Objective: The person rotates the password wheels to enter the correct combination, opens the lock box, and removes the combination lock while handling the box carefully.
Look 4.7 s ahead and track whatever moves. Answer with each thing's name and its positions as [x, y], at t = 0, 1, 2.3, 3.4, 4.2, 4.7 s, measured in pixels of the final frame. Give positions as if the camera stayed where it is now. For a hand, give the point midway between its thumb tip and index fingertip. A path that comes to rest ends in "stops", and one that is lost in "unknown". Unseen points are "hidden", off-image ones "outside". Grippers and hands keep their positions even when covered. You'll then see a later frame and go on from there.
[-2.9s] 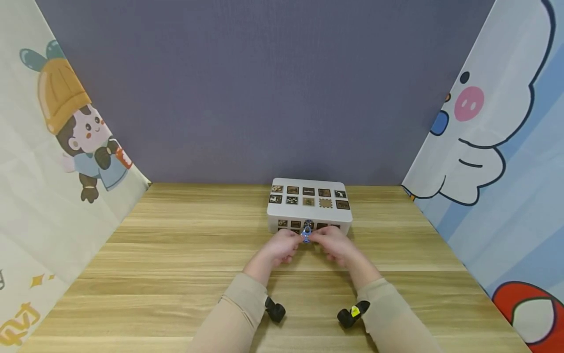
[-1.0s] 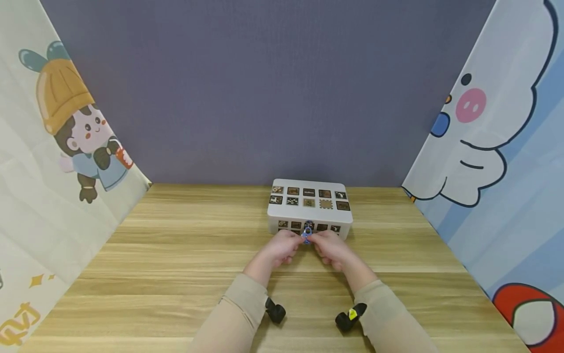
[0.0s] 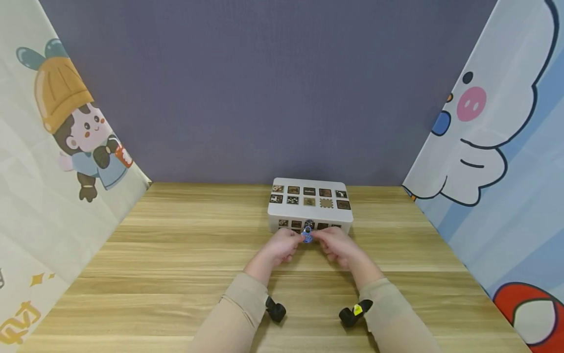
right hand: [314, 239] [324, 230] [313, 241] stops

